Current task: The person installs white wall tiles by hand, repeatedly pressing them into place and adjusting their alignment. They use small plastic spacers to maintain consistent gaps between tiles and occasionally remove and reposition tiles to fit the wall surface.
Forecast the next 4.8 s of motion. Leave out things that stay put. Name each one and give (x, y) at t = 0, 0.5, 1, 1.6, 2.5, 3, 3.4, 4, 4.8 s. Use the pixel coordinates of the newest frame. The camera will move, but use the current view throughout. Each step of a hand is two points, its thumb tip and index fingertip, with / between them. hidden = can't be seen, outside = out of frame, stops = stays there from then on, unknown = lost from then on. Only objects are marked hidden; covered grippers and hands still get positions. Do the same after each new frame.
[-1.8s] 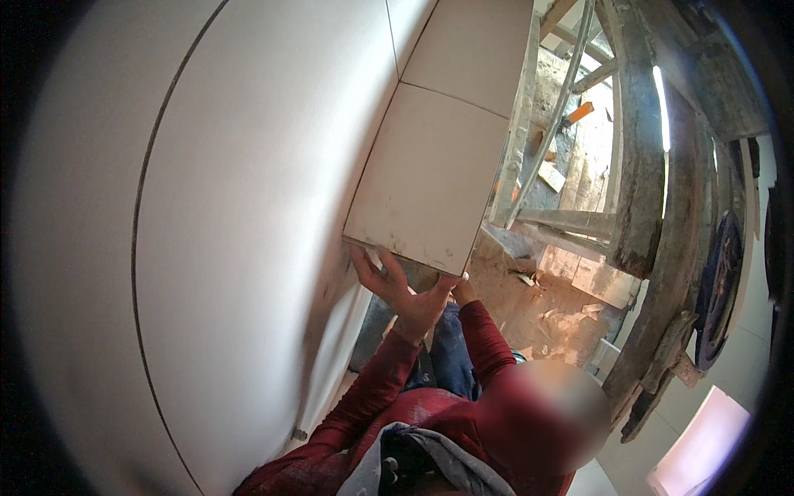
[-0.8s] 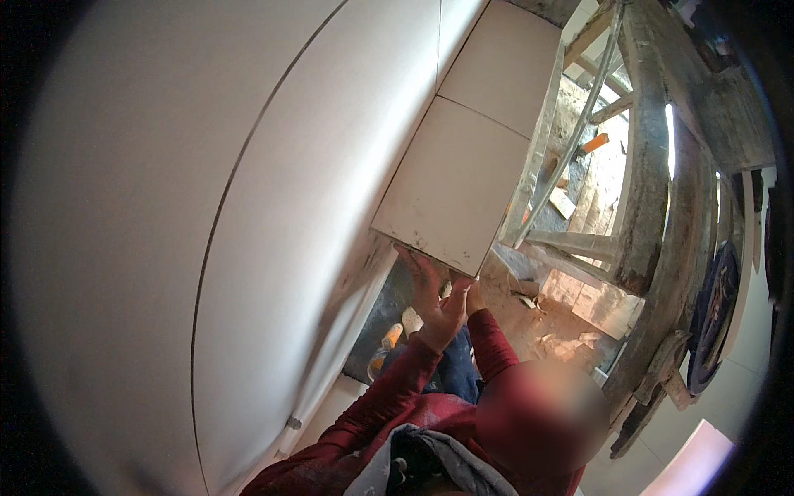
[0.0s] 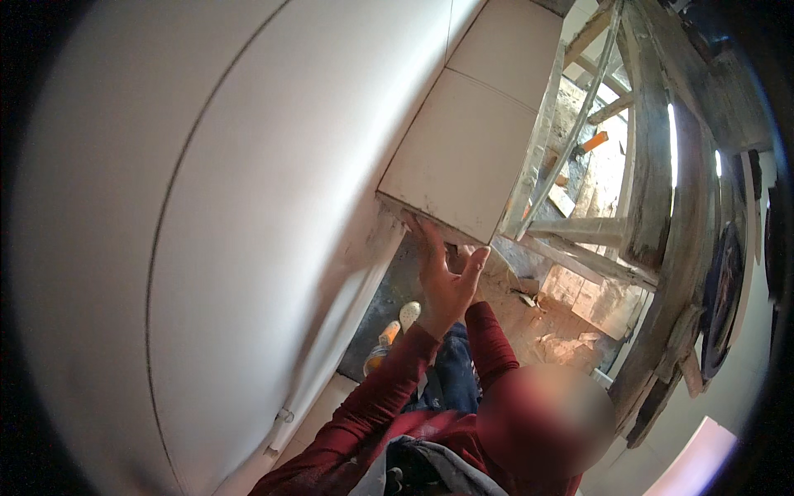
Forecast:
small tile spacer wedges: hidden hidden hidden hidden hidden (471, 303) (452, 259) (450, 247) (449, 250)
left hand: (484, 251)/(414, 211) (461, 235)/(421, 218) (447, 247)/(430, 217) (430, 262)/(453, 230) (411, 262)/(429, 266) (417, 252)/(398, 234) (412, 258)/(411, 249) (415, 234)/(423, 230) (396, 219)/(415, 209)
right hand: (446, 246)/(448, 242) (471, 248)/(474, 248) (388, 273)/(408, 265) (404, 263)/(423, 257) (402, 307)/(413, 300) (463, 309)/(470, 298) (452, 271)/(460, 258) (450, 245)/(459, 233) (453, 246)/(458, 234)

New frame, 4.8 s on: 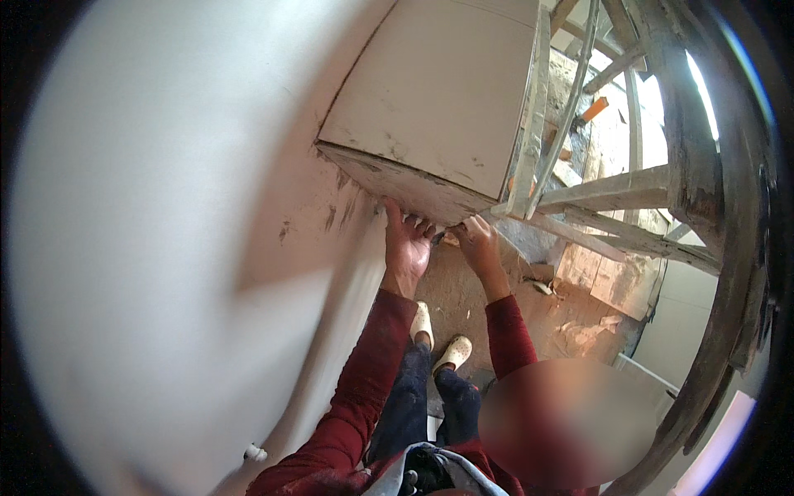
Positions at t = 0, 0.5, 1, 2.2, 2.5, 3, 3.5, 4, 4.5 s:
small tile spacer wedges: (450, 236) (455, 231) hidden hidden hidden hidden hidden hidden (485, 192)
left hand: (381, 202)/(405, 191) (386, 206)/(407, 196) (385, 212)/(401, 195) (484, 194)/(426, 177) (478, 172)/(423, 165) (468, 167)/(407, 161) (465, 159)/(409, 152) (468, 156)/(420, 149) (457, 177)/(412, 168)
right hand: (454, 230)/(459, 216) (461, 232)/(470, 216) (465, 225)/(470, 212) (371, 218)/(400, 226) (362, 211)/(384, 207) (336, 248)/(352, 238) (350, 214)/(372, 214) (335, 195)/(348, 193) (474, 197)/(481, 177)

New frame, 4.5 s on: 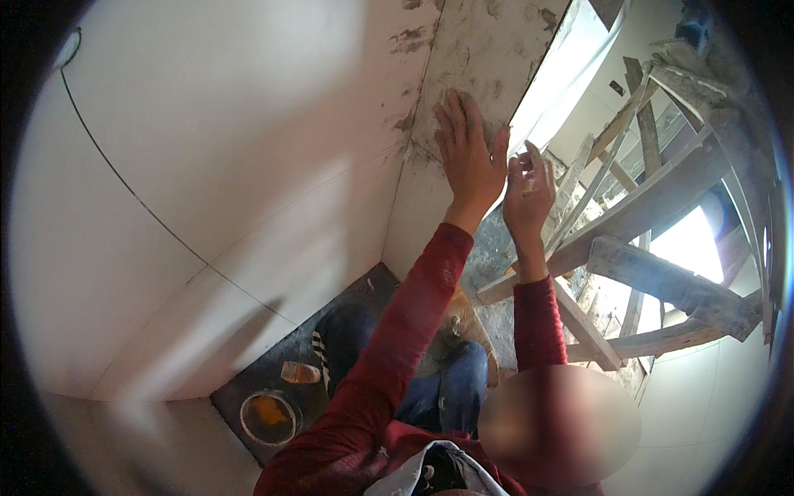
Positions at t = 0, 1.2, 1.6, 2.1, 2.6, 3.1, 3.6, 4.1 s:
small tile spacer wedges: (525, 161) (486, 182) (476, 192) (472, 217) (473, 194) (470, 185) (483, 196) (475, 219)
left hand: (502, 134)/(465, 101) (437, 197)/(430, 159) (425, 196)/(417, 156) (445, 219)/(446, 180) (443, 213)/(450, 180) (399, 187)/(399, 156) (433, 205)/(427, 163) (439, 217)/(427, 176)
right hand: (513, 160)/(526, 143) (470, 179)/(494, 157) (466, 193)/(481, 178) (468, 217)/(477, 203) (467, 194)/(476, 181) (460, 185)/(474, 173) (467, 193)/(481, 186) (462, 212)/(476, 207)

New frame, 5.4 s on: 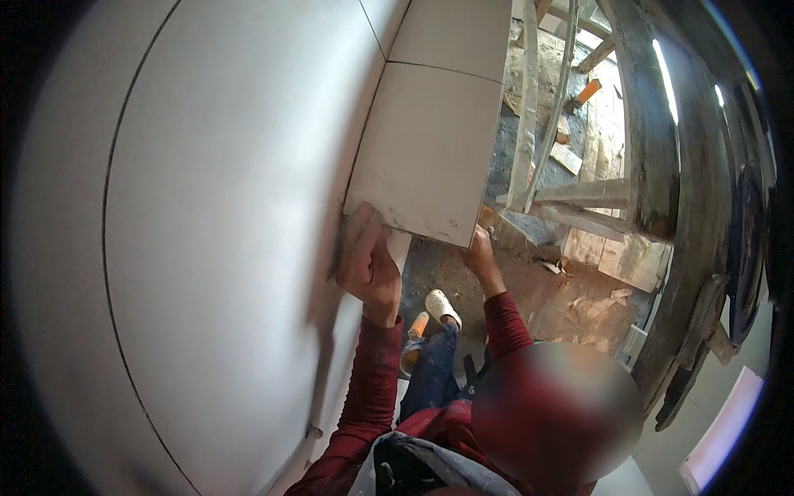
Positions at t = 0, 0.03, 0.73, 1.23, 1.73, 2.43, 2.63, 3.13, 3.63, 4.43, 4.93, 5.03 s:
small tile spacer wedges: hidden hidden hidden hidden (457, 227) (450, 247) (454, 246) (458, 244) (460, 240) stops
left hand: (371, 233)/(376, 218) (372, 233)/(376, 218) (434, 239)/(377, 219) (442, 249)/(376, 218) (422, 250)/(368, 226) (407, 228)/(417, 219) (424, 223)/(428, 218) (413, 230)/(414, 223) (413, 221)/(412, 222) stops
right hand: (453, 236)/(457, 231) (453, 235)/(457, 230) (456, 231)/(456, 225) (456, 235)/(455, 236) (459, 236)/(460, 222) (454, 237)/(450, 240) (467, 232)/(456, 231) (468, 233)/(457, 229) (471, 229)/(461, 222) (457, 235)/(454, 226) stops

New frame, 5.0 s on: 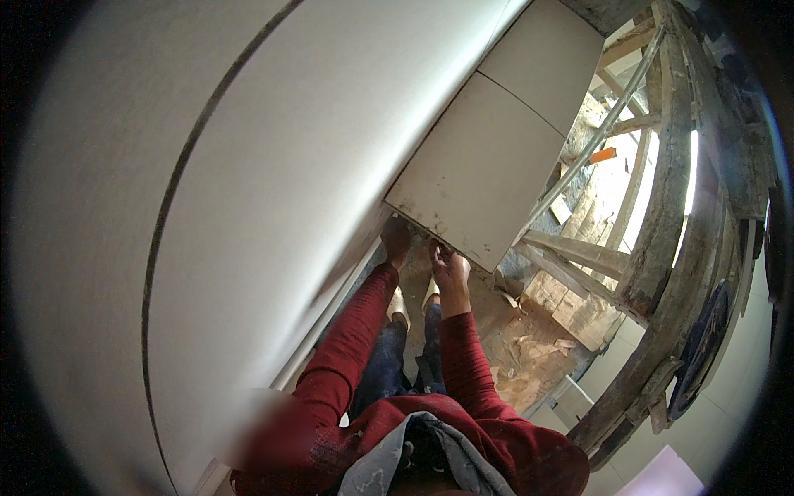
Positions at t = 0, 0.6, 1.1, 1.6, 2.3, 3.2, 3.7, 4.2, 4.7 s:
left hand: (403, 218)/(403, 219) (400, 223)/(402, 221) (422, 242)/(424, 241) (418, 230)/(425, 230) (416, 242)/(422, 236) (408, 222)/(423, 219) (404, 224)/(419, 225) (408, 219)/(423, 221) (408, 217)/(428, 221)
right hand: (445, 246)/(443, 239) (443, 248)/(443, 240) (438, 261)/(443, 252) (439, 257)/(444, 243) (453, 258)/(457, 250) (435, 251)/(448, 240) (432, 243)/(447, 235) (432, 241)/(444, 231) (440, 243)/(450, 234)

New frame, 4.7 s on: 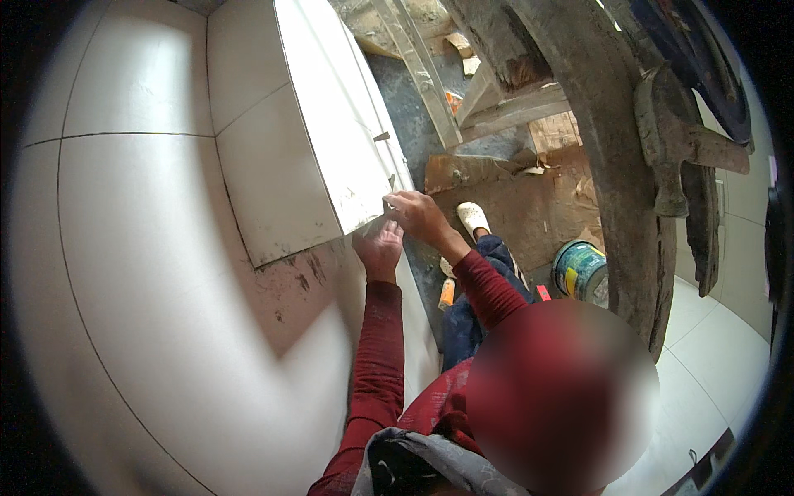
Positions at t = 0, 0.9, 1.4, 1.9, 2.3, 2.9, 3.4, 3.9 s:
small tile spacer wedges: (390, 206) (497, 232) (535, 233) (533, 205) (532, 231) hidden hidden hidden
left hand: (357, 219)/(378, 202) (399, 252)/(398, 246) (414, 301)/(410, 299) (414, 290)/(403, 284) (421, 288)/(410, 282) (441, 282)/(441, 287) (445, 264)/(436, 256) (396, 254)/(374, 244)
right hand: (388, 213)/(386, 200) (487, 232)/(491, 226) (525, 234)/(528, 234) (521, 220)/(524, 220) (524, 231)/(529, 233) (529, 237)/(526, 222) (548, 257)/(551, 248) (506, 230)/(506, 220)

